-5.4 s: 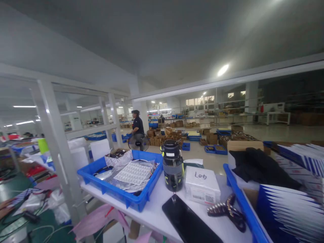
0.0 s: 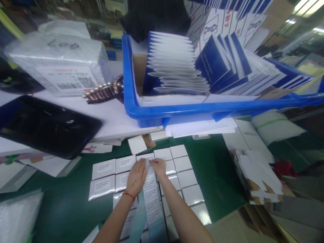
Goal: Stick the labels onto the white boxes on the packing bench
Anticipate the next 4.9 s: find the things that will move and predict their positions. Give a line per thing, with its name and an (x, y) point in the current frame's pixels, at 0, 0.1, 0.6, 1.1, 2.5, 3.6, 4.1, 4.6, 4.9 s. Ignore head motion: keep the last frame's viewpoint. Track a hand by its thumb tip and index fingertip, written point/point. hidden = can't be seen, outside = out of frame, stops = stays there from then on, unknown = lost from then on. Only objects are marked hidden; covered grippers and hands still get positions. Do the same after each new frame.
label strip with blue backing: (152, 199) (151, 198) (157, 211) (169, 199) (172, 185) (171, 185) (175, 193) (179, 197) (175, 192)
left hand: (147, 169)/(147, 160) (143, 170)/(142, 161) (147, 175)/(145, 172) (165, 170)/(161, 172) (169, 160)/(170, 154) (166, 160)/(168, 152) (164, 164)/(162, 161) (173, 173)/(165, 182) (165, 170)/(164, 173)
right hand: (150, 160)/(150, 164) (149, 160)/(150, 164) (155, 195)/(154, 193) (168, 166)/(170, 170) (167, 152)/(167, 157) (168, 153)/(167, 156) (169, 174)/(172, 179) (175, 172)/(172, 175) (174, 168)/(172, 171)

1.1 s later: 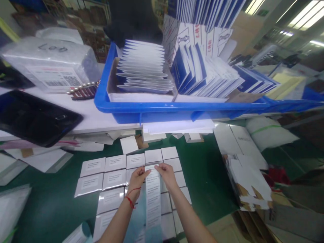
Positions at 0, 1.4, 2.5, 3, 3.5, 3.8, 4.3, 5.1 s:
label strip with blue backing: (153, 199) (159, 186) (158, 186) (161, 194) (164, 198) (162, 193) (162, 198) (162, 198)
left hand: (151, 170)/(148, 172) (157, 161)/(159, 155) (155, 161)/(158, 153) (153, 164)/(151, 162) (160, 173)/(152, 182) (152, 170)/(152, 174) (158, 177)/(163, 169) (156, 177)/(162, 167)
right hand: (155, 166)/(157, 171) (158, 154)/(157, 158) (158, 155)/(158, 158) (156, 175)/(160, 181) (162, 173)/(160, 176) (163, 169)/(161, 172) stops

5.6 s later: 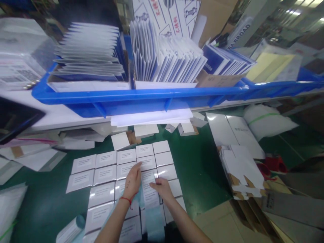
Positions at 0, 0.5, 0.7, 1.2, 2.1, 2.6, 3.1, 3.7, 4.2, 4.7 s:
label strip with blue backing: (150, 194) (154, 204) (152, 204) (153, 205) (152, 201) (153, 213) (156, 221) (154, 220) (156, 223) (158, 226)
left hand: (140, 170)/(142, 164) (150, 187)/(144, 193) (149, 184)/(143, 193) (149, 191)/(153, 181) (144, 189)/(150, 177) (149, 192)/(146, 190) unknown
right hand: (150, 181)/(152, 186) (153, 185)/(154, 189) (155, 183)/(153, 185) (154, 176)/(153, 183) (153, 178)/(153, 185) unknown

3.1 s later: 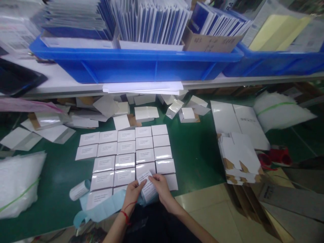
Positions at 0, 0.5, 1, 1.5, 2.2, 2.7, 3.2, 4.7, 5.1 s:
label strip with blue backing: (148, 188) (147, 187) (149, 190) (150, 192) (146, 184) (146, 202) (148, 198) (152, 200) (147, 202)
right hand: (150, 177)/(149, 180) (151, 169)/(151, 173) (152, 172)/(150, 175) (153, 171)/(150, 176) (147, 181)/(149, 184) (148, 195)/(148, 197) (153, 192)/(152, 194) (156, 188)/(154, 196) (151, 194)/(153, 197)

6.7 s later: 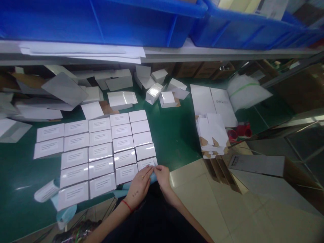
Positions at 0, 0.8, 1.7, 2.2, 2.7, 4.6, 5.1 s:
label strip with blue backing: (153, 177) (154, 176) (152, 187) (152, 184) (163, 179) hidden hidden
roll of printed labels: (47, 192) (47, 192) (47, 192) (47, 192) (47, 192) (44, 190) (22, 184)
left hand: (149, 179)/(154, 170) (153, 178)/(156, 166) (148, 180)/(151, 169) (107, 202)/(108, 211) (56, 218)/(56, 221) unknown
right hand: (153, 167)/(152, 171) (154, 167)/(153, 171) (156, 191)/(162, 192) (159, 182)/(163, 186) (169, 175)/(171, 177) (116, 209)/(115, 210) (121, 209)/(122, 206)

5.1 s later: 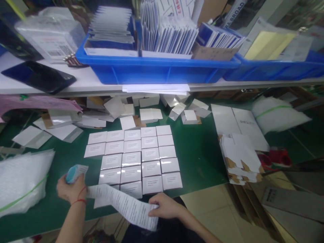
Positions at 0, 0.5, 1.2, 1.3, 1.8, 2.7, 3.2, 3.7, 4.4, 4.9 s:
roll of printed labels: (76, 175) (128, 158) (132, 153) stops
left hand: (83, 172)/(67, 173) (133, 145)/(133, 142) (165, 151)/(166, 152) (169, 151)/(168, 150) (169, 141)/(168, 144) (162, 128)/(160, 131) (166, 135)/(169, 128) (166, 136)/(169, 128) (165, 135)/(161, 127) (166, 136)/(162, 139)
right hand: (150, 218)/(152, 214) (169, 198)/(165, 196) (175, 150)/(172, 149) (173, 146)/(171, 146) (171, 138)/(169, 139) (167, 129)/(166, 132) (168, 130)/(166, 131) (168, 130)/(166, 131) (165, 131)/(166, 133) (168, 142)/(166, 141)

